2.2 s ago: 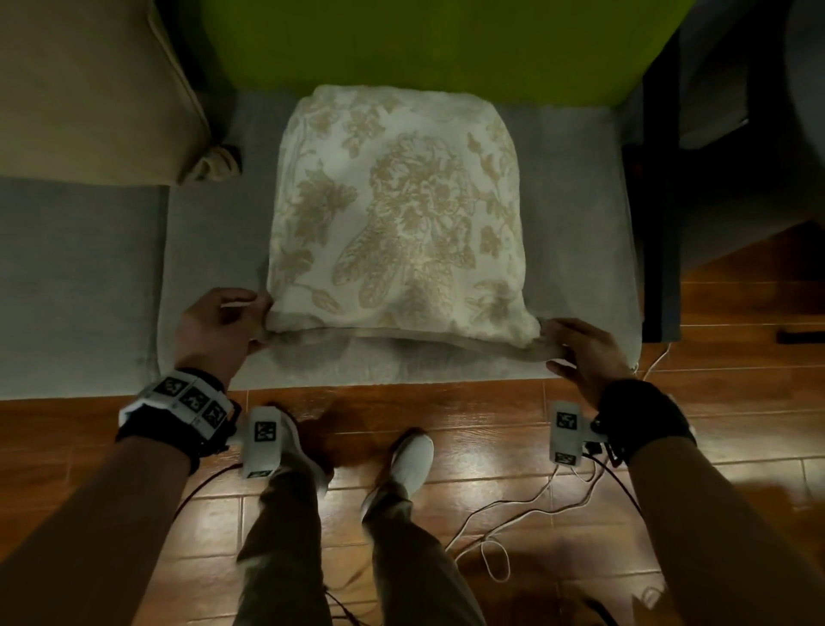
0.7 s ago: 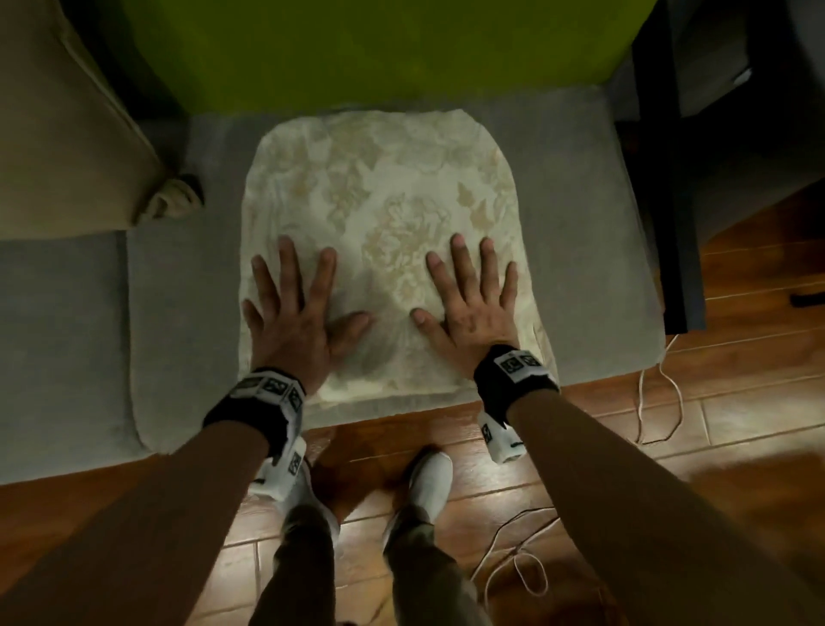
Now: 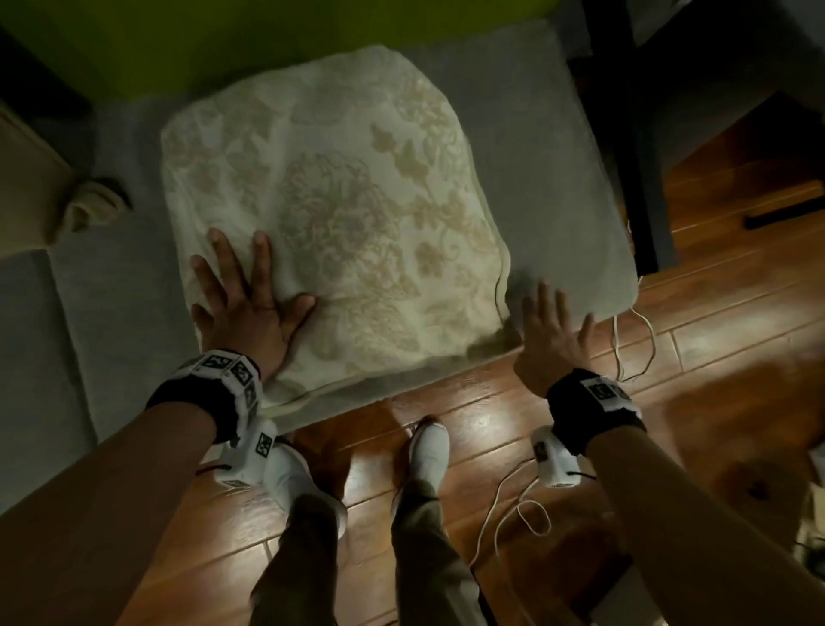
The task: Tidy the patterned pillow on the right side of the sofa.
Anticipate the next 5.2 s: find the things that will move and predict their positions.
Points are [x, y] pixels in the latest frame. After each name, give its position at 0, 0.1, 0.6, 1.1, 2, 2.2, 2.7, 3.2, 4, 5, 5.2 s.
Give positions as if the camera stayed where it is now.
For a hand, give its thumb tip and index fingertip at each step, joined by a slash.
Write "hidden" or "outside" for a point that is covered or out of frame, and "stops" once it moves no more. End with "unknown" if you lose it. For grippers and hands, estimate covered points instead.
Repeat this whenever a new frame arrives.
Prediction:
cream floral patterned pillow: [335, 232] [334, 233] [350, 242] [337, 225] [309, 234] [334, 221] [340, 226] [361, 237] [364, 224] stops
left hand: [317, 296]/[259, 237] [310, 301]/[256, 236] [345, 363]/[309, 278] [263, 403]/[183, 339] [226, 365]/[194, 300] [299, 374]/[282, 282] [274, 307]/[257, 290] [387, 305]/[350, 234] [421, 311]/[410, 253] [221, 337]/[158, 311] [331, 290]/[286, 210]
right hand: [522, 342]/[532, 282] [517, 315]/[547, 253] [371, 359]/[383, 261] [331, 369]/[361, 245] [285, 377]/[252, 348] [358, 337]/[407, 244] [488, 290]/[511, 227] [410, 341]/[439, 271] [525, 331]/[520, 323] [535, 278]/[542, 235] [429, 275]/[431, 189]

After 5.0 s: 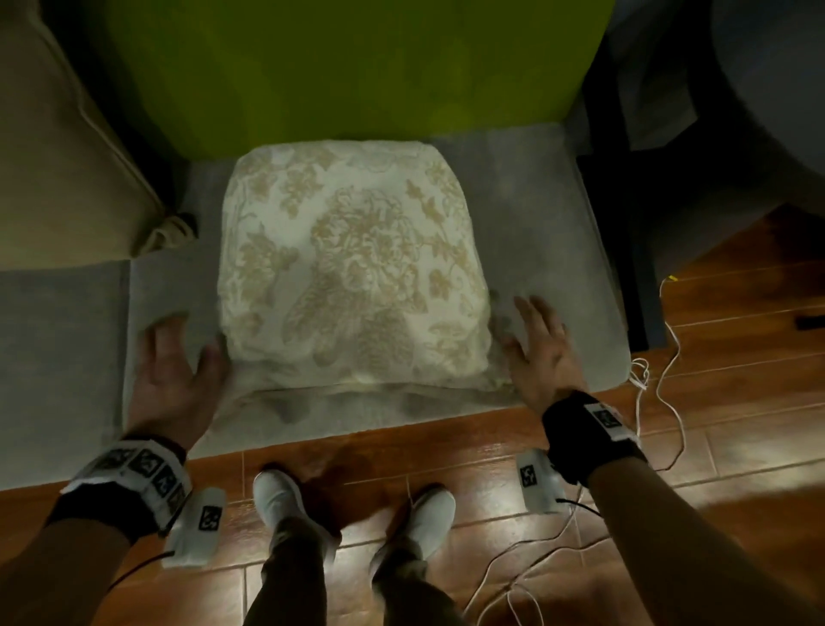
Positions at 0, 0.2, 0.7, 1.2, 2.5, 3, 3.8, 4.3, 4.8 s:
cream floral patterned pillow: [355, 268] [350, 267] [361, 288] [351, 286] [345, 275] [345, 282] [339, 278] [340, 278] [346, 281]
left hand: [222, 338]/[184, 312] [312, 314]/[288, 248] [295, 306]/[299, 270] [211, 169]/[222, 160] [227, 168]/[224, 185] [240, 180]/[242, 152] [212, 165]/[211, 151] [209, 175]/[205, 151] [218, 171]/[212, 151]
right hand: [504, 334]/[517, 297] [393, 313]/[401, 244] [488, 345]/[477, 282] [461, 161]/[442, 127] [471, 165]/[469, 171] [455, 168]/[437, 166] [462, 169]/[465, 155] [452, 160]/[442, 131] [454, 169]/[457, 141]

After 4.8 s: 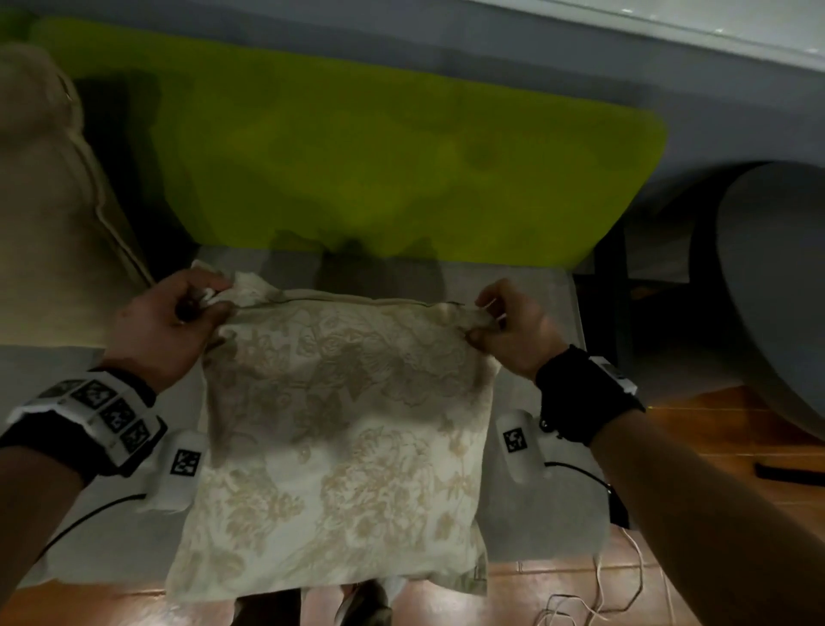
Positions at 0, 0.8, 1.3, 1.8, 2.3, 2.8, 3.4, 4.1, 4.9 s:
cream floral patterned pillow: [342, 445] [349, 437] [353, 434] [354, 425] [349, 426] [357, 412] [352, 412] [348, 387] [336, 404]
left hand: [230, 306]/[230, 290] [345, 393]/[339, 306] [286, 299]/[284, 300] [275, 309]/[243, 258] [241, 267]/[210, 264] [336, 380]/[330, 328] [302, 353]/[327, 303] [322, 319]/[351, 280] [307, 404]/[312, 341]
right hand: [471, 335]/[478, 310] [461, 342]/[470, 337] [467, 340]/[457, 347] [521, 302]/[521, 299] [512, 305]/[511, 275] [398, 395]/[405, 335] [411, 373]/[396, 323] [427, 331]/[431, 282] [376, 441]/[399, 381]

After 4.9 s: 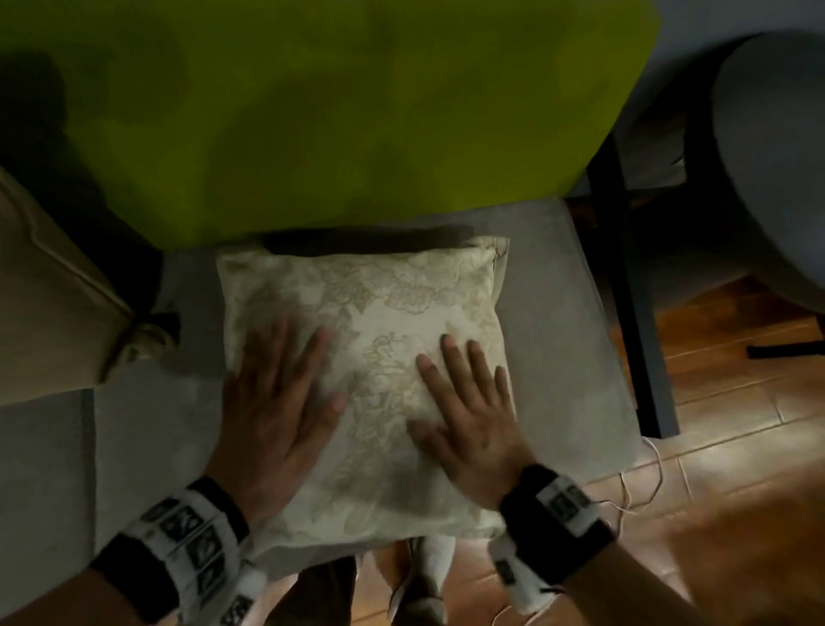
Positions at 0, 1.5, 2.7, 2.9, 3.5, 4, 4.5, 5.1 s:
cream floral patterned pillow: [367, 394] [379, 398] [376, 421] [374, 412] [379, 395] [383, 397] [378, 408] [534, 226]
left hand: [337, 401]/[324, 333] [227, 540]/[236, 535] [307, 453]/[291, 388] [249, 391]/[271, 374] [234, 249]/[236, 250] [242, 284]/[236, 244] [255, 370]/[245, 376] [433, 289]/[383, 196]
right hand: [418, 421]/[426, 354] [512, 491]/[507, 486] [436, 442]/[432, 370] [497, 371]/[489, 321] [490, 249]/[510, 236] [476, 281]/[465, 242] [503, 348]/[513, 336] [657, 272]/[679, 239]

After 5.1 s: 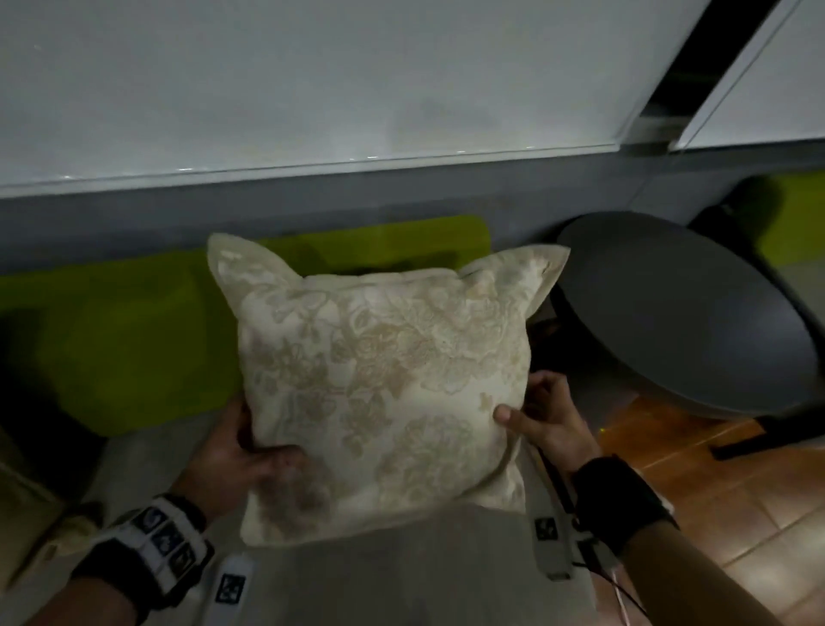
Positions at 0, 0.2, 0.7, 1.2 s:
cream floral patterned pillow: [384, 394] [403, 339] stops
left hand: [301, 458]/[275, 382] [334, 410]/[282, 358] [339, 394]/[295, 354] [344, 402]/[295, 354]
right hand: [496, 414]/[521, 381] [506, 365]/[533, 307] [469, 379]/[491, 316] [466, 378]/[484, 318]

